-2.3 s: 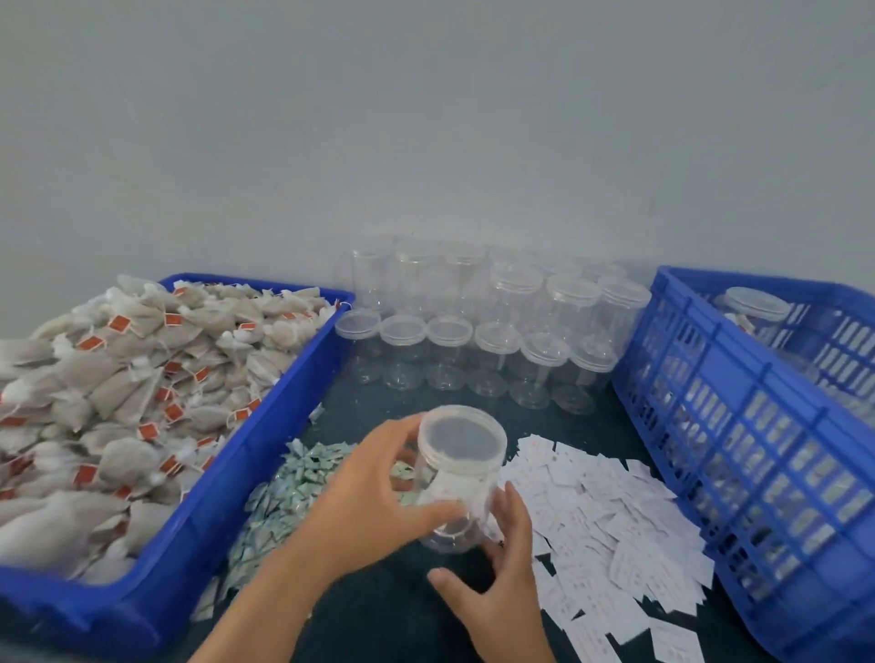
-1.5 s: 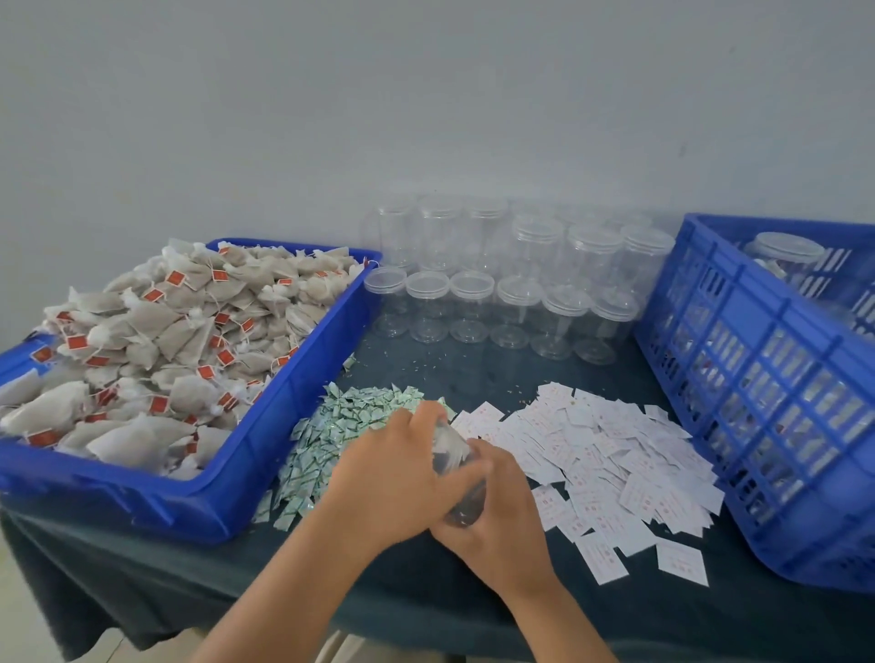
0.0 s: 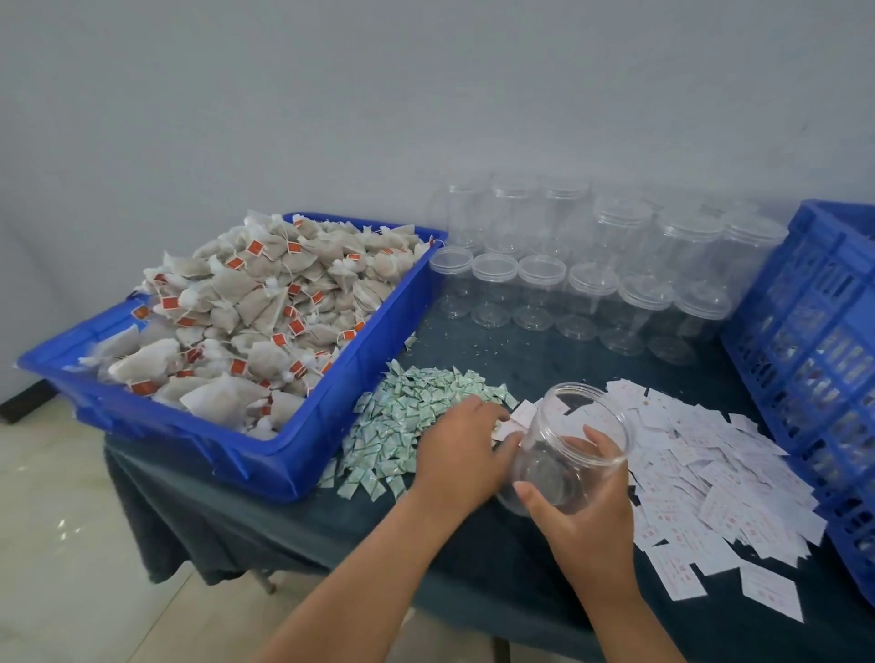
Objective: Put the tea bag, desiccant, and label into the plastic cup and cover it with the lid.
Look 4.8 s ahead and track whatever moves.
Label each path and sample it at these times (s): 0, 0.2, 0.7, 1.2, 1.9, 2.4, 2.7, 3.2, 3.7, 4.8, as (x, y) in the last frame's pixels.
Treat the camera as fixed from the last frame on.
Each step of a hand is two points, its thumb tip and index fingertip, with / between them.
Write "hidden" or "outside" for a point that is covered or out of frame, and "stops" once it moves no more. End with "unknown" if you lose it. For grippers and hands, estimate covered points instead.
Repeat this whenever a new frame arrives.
clear plastic jar: (566, 458) (557, 452) (541, 451) (542, 449) (548, 445) (536, 448) (527, 450) (523, 452) (534, 452) (545, 447)
bunch of white tea bags: hidden hidden (306, 367) (283, 294) (453, 406) (426, 373) (477, 370) (536, 282) (530, 417) (536, 466)
left hand: (516, 428)/(504, 415) (423, 327)/(420, 336) (302, 371)/(308, 356) (272, 300)/(278, 288) (453, 393)/(453, 364) (445, 339)/(446, 334) (498, 336)/(507, 333) (564, 236)/(579, 228) (549, 393)/(553, 393) (502, 365)/(497, 370)
right hand: (511, 498)/(574, 433) (499, 500)/(562, 431) (494, 504)/(546, 432) (495, 498)/(547, 435) (501, 486)/(553, 439) (494, 491)/(546, 448) (486, 496)/(539, 443) (484, 498)/(535, 440) (492, 491)/(543, 437) (501, 484)/(556, 444)

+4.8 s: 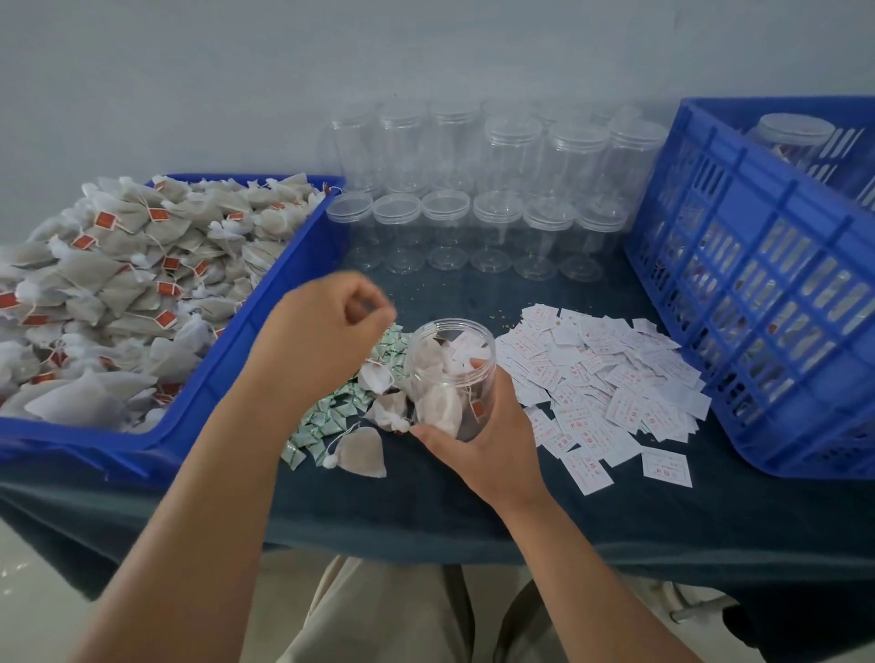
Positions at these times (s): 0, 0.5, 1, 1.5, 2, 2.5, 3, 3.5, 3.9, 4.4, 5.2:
clear plastic jar: (451, 383) (449, 385) (446, 384) (455, 381) (444, 390) (465, 375) (482, 369) (456, 382) (463, 374) (466, 373) (451, 387)
bunch of white tea bags: (444, 403) (442, 407) (449, 410) (455, 408) (445, 417) (462, 403) (478, 393) (455, 401) (462, 392) (466, 391) (451, 406)
white tea bag: (361, 452) (350, 395) (460, 411) (460, 408) hidden hidden hidden hidden hidden hidden hidden
white tea bag: (391, 411) (391, 411) (391, 411) (375, 388) (416, 324) (467, 392) (480, 382) hidden hidden hidden hidden
left hand: (392, 308)/(388, 313) (349, 369)/(347, 384) (406, 305)/(412, 312) (369, 365)/(367, 382) (438, 309)/(431, 308) (393, 385)/(383, 356) (361, 325)/(350, 334) (461, 330)/(465, 316) (428, 365)/(428, 369) (399, 318)/(395, 327) (436, 360)/(454, 361)
right hand: (412, 427)/(462, 378) (410, 430)/(461, 382) (405, 427)/(458, 376) (415, 430)/(465, 378) (403, 438)/(454, 385) (422, 418)/(478, 368) (435, 402)/(492, 362) (416, 423)/(471, 365) (423, 413)/(482, 359) (427, 409)/(482, 360) (410, 428)/(467, 366)

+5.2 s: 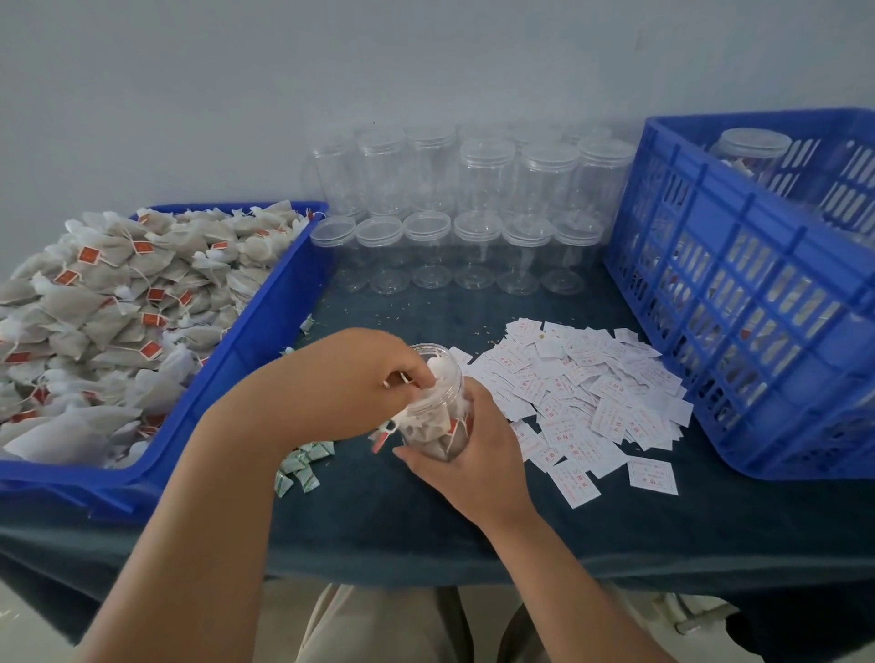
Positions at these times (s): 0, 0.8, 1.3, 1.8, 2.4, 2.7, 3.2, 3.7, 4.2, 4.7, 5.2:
clear plastic jar: (435, 406) (439, 396) (440, 397) (441, 402) (551, 382) (519, 385) (494, 399) (492, 399) (495, 399) (481, 406) (488, 402)
bunch of white tea bags: (436, 425) (440, 415) (441, 416) (441, 421) (546, 398) (516, 401) (493, 418) (490, 415) (494, 422) (481, 427) (488, 421)
green desiccant packet: hidden (350, 419) (331, 370) (427, 378) (558, 360) (518, 360) (488, 374) (478, 380) hidden hidden hidden
white paper label: hidden hidden hidden hidden (440, 372) (434, 382) (484, 336) (496, 366) (503, 362) hidden hidden
left hand: (417, 381)/(435, 381) (353, 427)/(347, 418) (324, 352)/(325, 351) (423, 354)/(434, 360) (448, 374)/(424, 370) (436, 359)/(437, 369) (475, 326)/(470, 327) (491, 356)/(500, 339) (508, 372)/(501, 389) (486, 349)/(469, 356) (429, 450)/(391, 411)
right hand: (395, 449)/(451, 385) (405, 439)/(452, 391) (403, 441)/(448, 385) (398, 448)/(453, 375) (499, 405)/(551, 381) (471, 420)/(523, 384) (450, 437)/(503, 392) (449, 437)/(501, 377) (451, 436)/(498, 391) (443, 449)/(494, 383) (447, 446)/(498, 381)

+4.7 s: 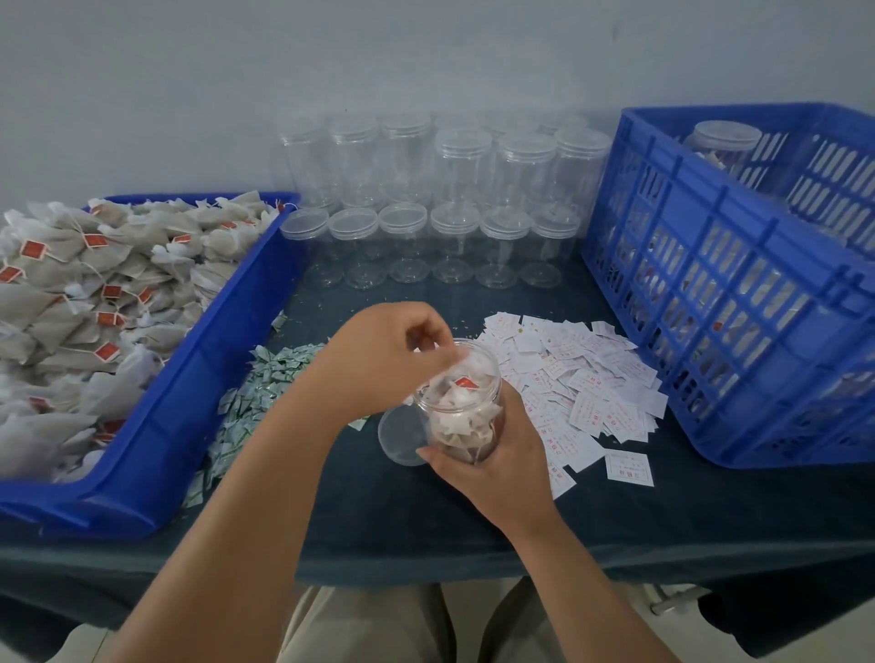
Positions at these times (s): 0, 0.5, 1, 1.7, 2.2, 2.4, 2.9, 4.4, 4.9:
clear plastic jar: (459, 403) (467, 399) (465, 401) (439, 420) (459, 437) (445, 433) (464, 421) (584, 289) (763, 134)
clear plastic lid: (407, 435) (411, 437) (413, 433) (430, 393) (453, 401) (442, 384) (455, 376) (595, 264) (780, 81)
bunch of white tea bags: (459, 424) (467, 418) (465, 419) (441, 427) (461, 435) (449, 445) (467, 437) (590, 288) (759, 145)
left hand: (463, 345)/(446, 353) (408, 448)/(369, 408) (424, 447)/(395, 447) (477, 445)/(441, 333) (516, 424)/(492, 415) (474, 402)/(480, 346) (505, 389)/(461, 332) (542, 208)/(568, 195) (807, 200)/(798, 200)
right hand: (421, 448)/(472, 379) (425, 445)/(476, 377) (424, 447)/(474, 378) (408, 465)/(443, 392) (421, 468)/(441, 408) (422, 463)/(446, 400) (424, 464)/(454, 401) (545, 334)/(588, 217) (741, 124)/(835, 54)

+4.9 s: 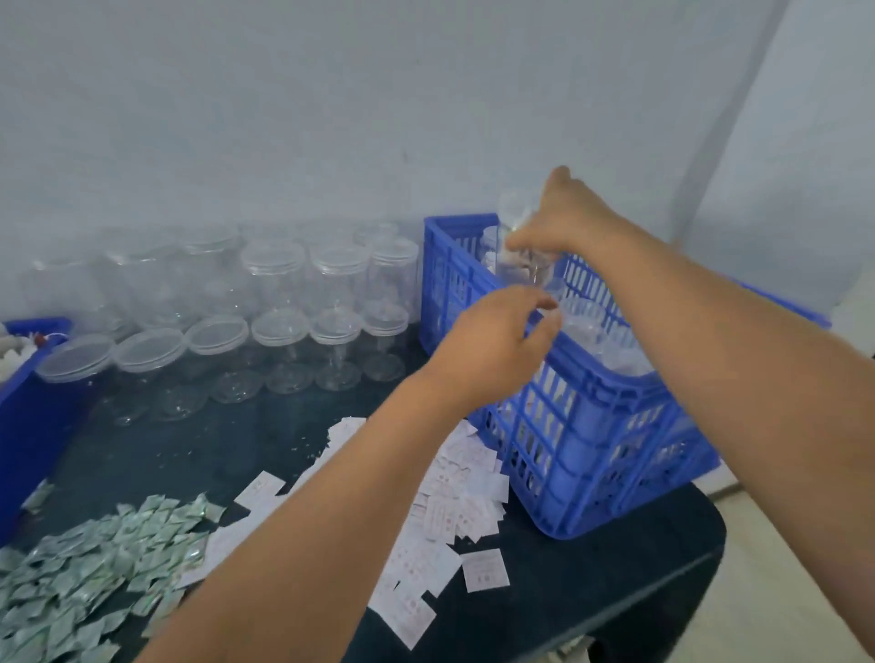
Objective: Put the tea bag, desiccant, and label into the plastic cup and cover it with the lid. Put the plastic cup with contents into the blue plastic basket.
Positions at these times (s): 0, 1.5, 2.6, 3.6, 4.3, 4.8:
clear plastic jar: (525, 246) (486, 258) (458, 256) stops
clear plastic lid: (525, 209) (487, 240) (456, 244) stops
bunch of white tea bags: (524, 256) (489, 264) hidden hidden hidden hidden
clear plastic jar: (275, 282) (275, 282) (275, 282) (236, 523) (230, 602) (221, 631)
clear plastic lid: (272, 256) (272, 256) (272, 256) (230, 482) (206, 586) (185, 636)
left hand: (553, 315)/(551, 310) (544, 331)/(551, 340) (281, 329)/(252, 298) (265, 534)/(211, 457) (265, 590)/(222, 543) outside/(188, 578)
right hand: (506, 242)/(554, 192) (479, 245)/(491, 235) (274, 548)/(287, 590) (215, 615)/(300, 487) (191, 651)/(204, 580) outside/(217, 568)

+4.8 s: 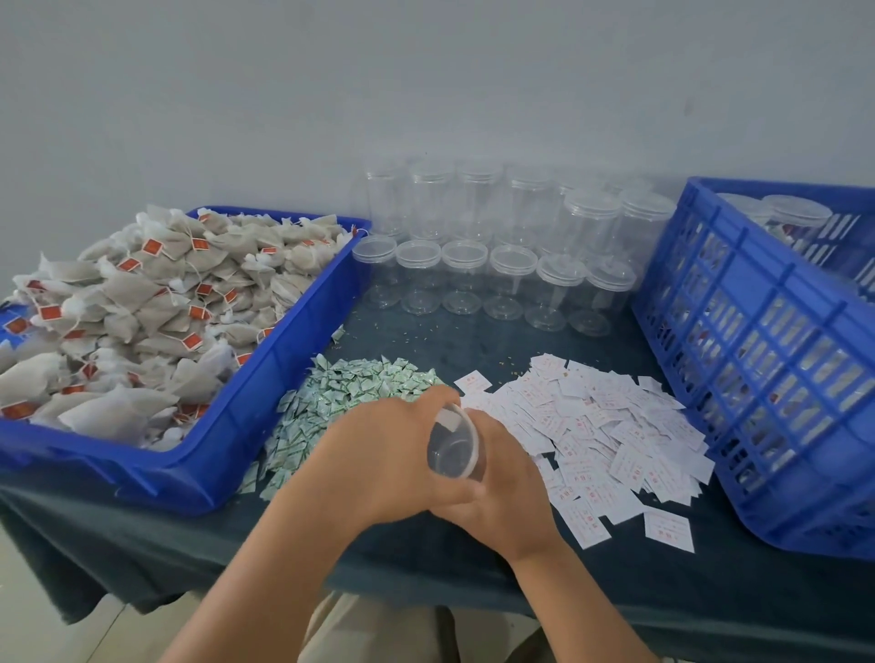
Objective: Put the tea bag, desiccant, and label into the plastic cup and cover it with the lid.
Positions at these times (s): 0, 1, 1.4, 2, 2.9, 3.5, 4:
clear plastic jar: (458, 454) (479, 432) (489, 429) (485, 430) stops
clear plastic lid: (446, 440) (428, 459) stops
bunch of white tea bags: hidden hidden hidden (214, 371) (438, 343) (484, 426) (481, 447)
left hand: (485, 484)/(458, 402) (419, 449)/(409, 430) (389, 471)/(388, 454) (206, 386)/(210, 362) (431, 324)/(440, 325) (479, 391)/(488, 383) (270, 318)/(277, 319)
right hand: (420, 490)/(458, 413) (440, 477)/(491, 401) (445, 481)/(498, 401) (440, 478)/(488, 405) (432, 473)/(483, 402) (436, 468)/(491, 398) (444, 471)/(498, 399)

